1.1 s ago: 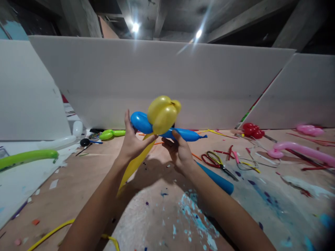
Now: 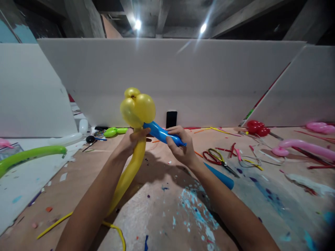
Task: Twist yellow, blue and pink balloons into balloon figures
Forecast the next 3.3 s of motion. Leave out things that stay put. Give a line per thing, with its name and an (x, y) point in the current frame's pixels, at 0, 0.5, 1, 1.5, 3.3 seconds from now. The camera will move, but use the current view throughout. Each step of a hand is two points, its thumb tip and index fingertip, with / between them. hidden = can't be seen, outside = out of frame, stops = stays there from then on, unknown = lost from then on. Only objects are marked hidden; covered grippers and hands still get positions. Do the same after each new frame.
yellow twisted balloon: (139, 122) (159, 122) (162, 122) (158, 124) (166, 134)
blue twisted balloon: (160, 133) (153, 113) (153, 116) (149, 115) (154, 131)
left hand: (151, 128)/(151, 128) (156, 127)/(154, 127) (166, 141)/(164, 125) (162, 136)/(161, 128) (167, 145)/(164, 137)
right hand: (167, 139)/(168, 135) (163, 143)/(159, 133) (165, 139)/(161, 131) (168, 137)/(170, 137) (166, 137)/(167, 144)

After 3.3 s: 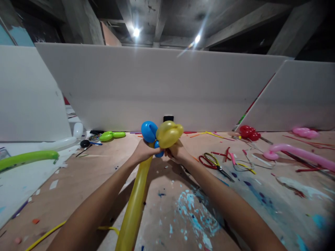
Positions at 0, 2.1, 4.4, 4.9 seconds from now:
yellow twisted balloon: (163, 138) (158, 120) (198, 119) (177, 131)
blue twisted balloon: (151, 135) (161, 129) (200, 104) (173, 126)
left hand: (164, 149)/(161, 142) (174, 144)/(167, 139) (136, 134)/(131, 119) (168, 166)/(155, 123)
right hand: (163, 142)/(164, 149) (174, 139)/(168, 138) (198, 126)/(200, 133) unknown

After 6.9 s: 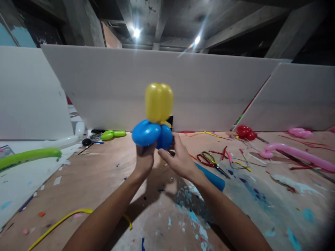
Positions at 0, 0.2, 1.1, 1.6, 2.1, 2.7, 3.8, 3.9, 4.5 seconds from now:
yellow twisted balloon: (159, 108) (168, 111) (168, 131) (166, 140) (156, 146) (163, 136) (158, 138) (158, 138) (159, 157)
blue twisted balloon: (152, 135) (164, 136) (158, 142) (164, 151) (170, 144) (166, 141) (170, 141) (169, 141) (174, 146)
left hand: (154, 138)/(147, 129) (160, 145)/(161, 132) (144, 141)/(147, 122) (159, 151)/(157, 129) (153, 151)/(155, 131) (158, 151)/(154, 128) (158, 151)/(155, 132) (158, 151)/(156, 133) (158, 164)/(163, 144)
right hand: (161, 149)/(167, 132) (168, 141)/(171, 131) (172, 145)/(165, 142) (171, 150)/(164, 140) (173, 140)/(170, 136) (176, 137)/(173, 134) (175, 137)/(173, 134) (176, 137)/(173, 134) (175, 139)/(172, 137)

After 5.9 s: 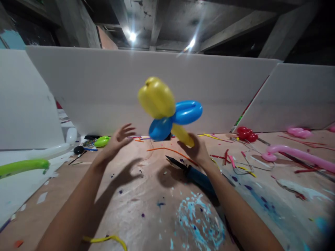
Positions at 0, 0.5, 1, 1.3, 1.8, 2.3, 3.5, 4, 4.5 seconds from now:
yellow twisted balloon: (162, 106) (259, 118) outside outside outside outside hidden hidden hidden
small green balloon figure: (103, 142) (111, 133) (137, 144) (150, 159) (150, 166) (151, 162) (150, 150) stops
long pink balloon: (296, 153) (296, 153) (296, 153) (296, 153) (296, 153) (237, 133) (167, 145) (160, 141) (156, 139)
red balloon scrap: (225, 157) (225, 157) (225, 157) (223, 155) (267, 149) (309, 165) stops
left hand: (131, 139)/(130, 126) (114, 138)/(110, 137) (139, 142)/(137, 139) (151, 157)/(151, 157) (152, 162)/(151, 161) (151, 160)/(149, 155) (157, 128)/(158, 128) (156, 140)/(160, 132) (160, 132)/(154, 135)

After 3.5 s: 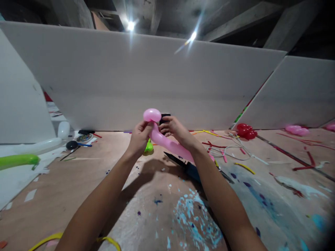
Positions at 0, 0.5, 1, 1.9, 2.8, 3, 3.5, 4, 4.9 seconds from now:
long pink balloon: (166, 142) (158, 138) (154, 134) (170, 126) (162, 137) (164, 137) (162, 140) (156, 139) (153, 136)
left hand: (155, 122)/(156, 123) (154, 136)/(159, 127) (159, 128)/(152, 131) (151, 134)/(151, 120) (155, 130)/(166, 130) (152, 129)/(163, 127) (142, 122)/(164, 128) (158, 143)/(162, 121) (152, 135)/(156, 125)
right hand: (165, 125)/(161, 123) (160, 137)/(157, 145) (151, 138)/(154, 130) (166, 129)/(166, 122) (155, 137)/(160, 126) (157, 138)/(162, 127) (160, 146)/(157, 133) (155, 144)/(156, 130) (161, 130)/(165, 135)

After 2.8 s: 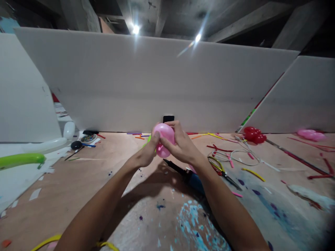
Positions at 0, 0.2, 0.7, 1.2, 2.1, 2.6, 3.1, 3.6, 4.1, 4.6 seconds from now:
long pink balloon: (166, 139) (168, 140) (167, 143) (161, 142) (158, 139) (157, 146) (155, 154) (164, 143) (159, 135) (161, 141)
left hand: (159, 133)/(170, 133) (155, 131)/(167, 129) (146, 124)/(168, 131) (162, 146)/(166, 123) (156, 137)/(160, 128) (137, 126)/(149, 130) (140, 121)/(141, 131) (163, 146)/(165, 140) (155, 135)/(162, 124) (149, 126)/(155, 120)
right hand: (159, 140)/(164, 128) (161, 140)/(166, 129) (164, 149)/(161, 136) (159, 147)/(160, 132) (165, 132)/(169, 138) (155, 146)/(153, 147) (149, 144)/(145, 140) (161, 147)/(159, 137) (163, 135)/(165, 127) (150, 150)/(152, 132)

